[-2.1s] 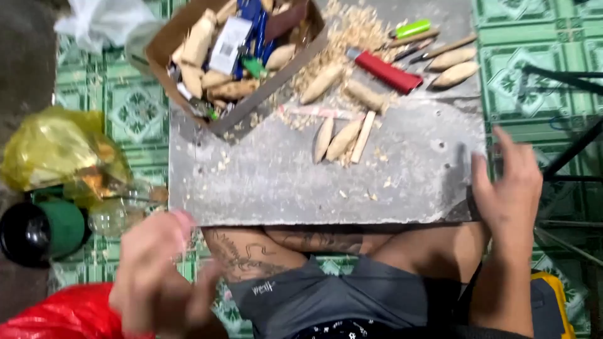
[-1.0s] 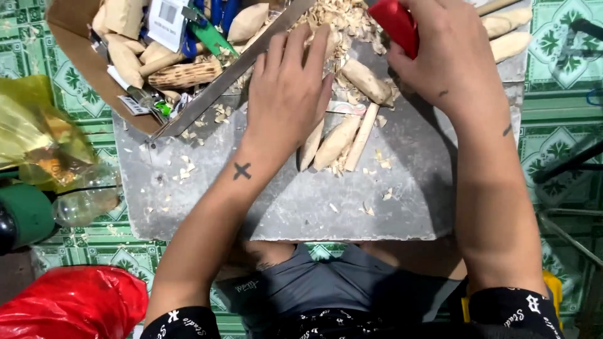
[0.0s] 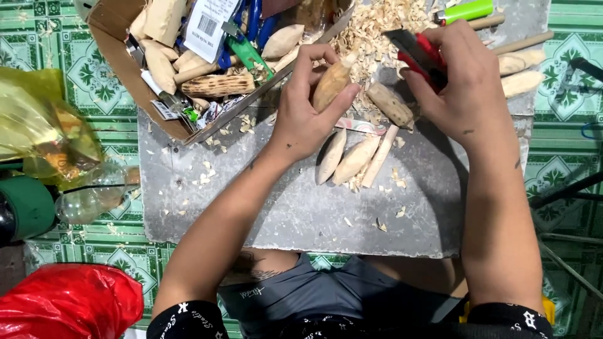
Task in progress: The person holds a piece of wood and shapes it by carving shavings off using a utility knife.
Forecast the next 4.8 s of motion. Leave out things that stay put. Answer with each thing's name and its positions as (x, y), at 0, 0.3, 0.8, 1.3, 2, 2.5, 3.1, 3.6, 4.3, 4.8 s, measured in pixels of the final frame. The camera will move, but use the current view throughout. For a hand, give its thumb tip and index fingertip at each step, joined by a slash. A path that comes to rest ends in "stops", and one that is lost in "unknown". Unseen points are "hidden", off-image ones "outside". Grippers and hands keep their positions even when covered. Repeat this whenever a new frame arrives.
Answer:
red utility knife: (425, 59) (417, 74) (383, 100) (382, 102) (380, 106) (381, 104) (387, 91) (385, 100) (381, 106) (381, 104)
left hand: (358, 87)/(337, 67) (356, 91)/(347, 63) (366, 107)/(356, 88) (371, 113)/(344, 97) (369, 116)/(347, 93) (371, 116)/(348, 98) (365, 98)/(344, 88) (367, 106)/(353, 82) (368, 116)/(355, 96) (373, 117)/(355, 95)
right hand: (408, 69)/(423, 44) (394, 82)/(395, 46) (371, 112)/(363, 76) (375, 107)/(366, 77) (371, 116)/(360, 82) (366, 111)/(364, 81) (371, 99)/(373, 61) (371, 110)/(365, 75) (367, 116)/(365, 86) (371, 113)/(361, 80)

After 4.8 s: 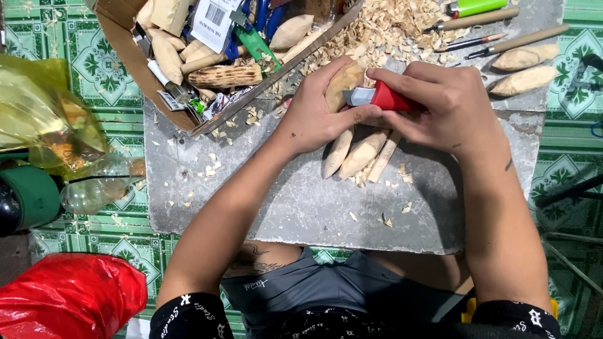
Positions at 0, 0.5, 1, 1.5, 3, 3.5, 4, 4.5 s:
red utility knife: (390, 98) (387, 92) (391, 85) (398, 79) (393, 86) (391, 101) (396, 81) (392, 93)
tapered piece of wood: (343, 87) (334, 79) (328, 77) (325, 79) (328, 78) (337, 94) (323, 86) (329, 88)
left hand: (382, 111)/(364, 88) (376, 100)/(355, 85) (371, 90)/(346, 86) (364, 79)/(341, 90) (366, 92)/(343, 84) (379, 112)/(354, 101) (365, 87)/(343, 93) (374, 102)/(347, 93)
right hand: (379, 107)/(370, 73) (372, 97)/(375, 60) (378, 87)/(378, 52) (373, 85)/(389, 42) (375, 91)/(382, 55) (376, 112)/(371, 75) (379, 88)/(392, 48) (376, 102)/(376, 67)

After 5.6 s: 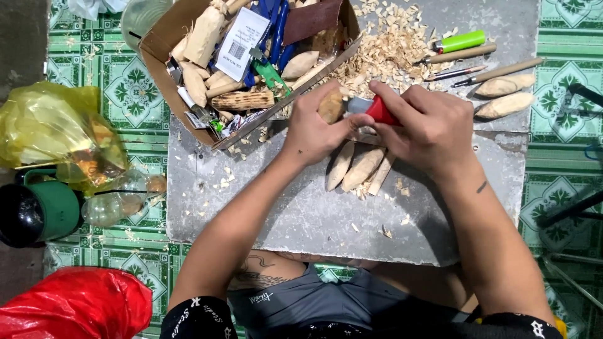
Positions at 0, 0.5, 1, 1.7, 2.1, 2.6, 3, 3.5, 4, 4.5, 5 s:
red utility knife: (383, 111) (390, 112) (385, 119) (388, 100) (387, 110) (385, 118) (383, 112) (389, 99) (387, 108) (383, 119) (390, 108)
left hand: (369, 120)/(346, 114) (368, 117)/(346, 103) (372, 125)/(358, 113) (364, 98)/(337, 111) (371, 114)/(353, 98) (378, 127)/(356, 110) (372, 120)/(349, 111) (366, 99)/(339, 115) (365, 113)/(348, 105) (374, 125)/(350, 115) (366, 105)/(339, 115)
right hand: (369, 120)/(371, 87) (375, 120)/(376, 87) (373, 128)/(369, 99) (381, 109)/(384, 75) (374, 120)/(373, 89) (374, 128)/(366, 100) (374, 123)/(373, 97) (379, 109)/(380, 82) (375, 117)/(374, 88) (373, 126)/(368, 100) (375, 119)/(377, 86)

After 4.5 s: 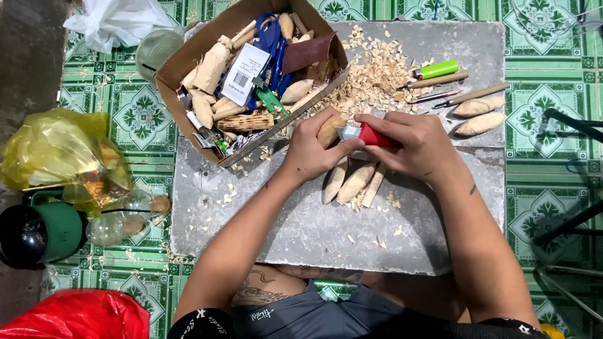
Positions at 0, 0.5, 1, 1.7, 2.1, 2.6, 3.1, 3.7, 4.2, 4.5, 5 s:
red utility knife: (373, 137) (378, 127) (372, 136) (372, 132) (375, 128) (373, 137) (373, 129) (371, 126) (373, 124) (377, 122) (376, 128)
left hand: (364, 141)/(343, 133) (357, 124)/(333, 134) (361, 142)/(342, 131) (363, 139)/(341, 129) (357, 133)/(334, 132) (363, 146)/(346, 133) (361, 135)/(332, 137) (356, 126)/(345, 108) (351, 120)/(353, 108) (352, 121)/(353, 109) (364, 135)/(347, 119)
right hand: (365, 143)/(359, 120) (366, 137)/(366, 108) (362, 143)/(357, 118) (365, 140)/(361, 115) (364, 137)/(363, 112) (364, 144)/(358, 120) (364, 138)/(363, 111) (361, 137)/(362, 108) (358, 134)/(361, 107) (359, 131)/(362, 103) (361, 138)/(361, 112)

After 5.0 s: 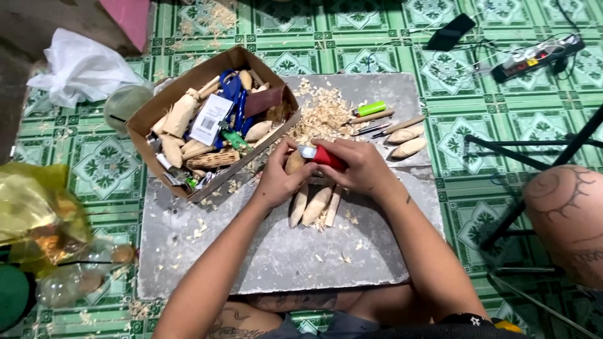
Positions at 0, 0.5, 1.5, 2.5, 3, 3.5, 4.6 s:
tapered piece of wood: (295, 163) (295, 160) (290, 157) (289, 154) (290, 152) (286, 150) (290, 158)
left hand: (317, 163)/(303, 152) (321, 170)/(310, 161) (326, 161)/(302, 168) (317, 157)/(293, 158) (302, 148)/(300, 156) (296, 145)/(298, 155) (316, 163)/(301, 161)

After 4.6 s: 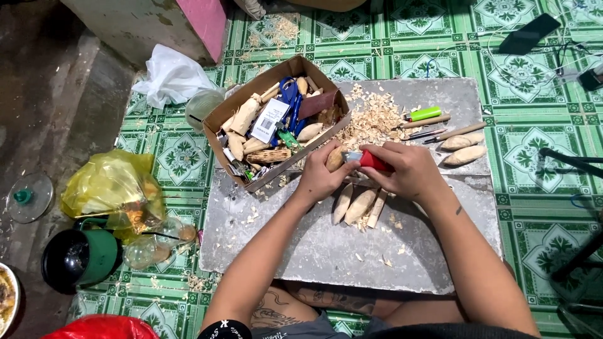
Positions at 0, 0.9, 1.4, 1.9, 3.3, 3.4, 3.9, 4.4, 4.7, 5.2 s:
tapered piece of wood: (335, 158) (332, 154) (338, 162) (323, 151) (336, 154) stops
left hand: (360, 164)/(346, 162) (361, 160)/(343, 160) (365, 172)/(352, 163) (351, 152)/(330, 158) (366, 160)/(346, 163) (364, 164)/(349, 162) (365, 173)/(354, 158) (368, 168)/(349, 166) (362, 163)/(344, 168) (363, 167)/(354, 156)

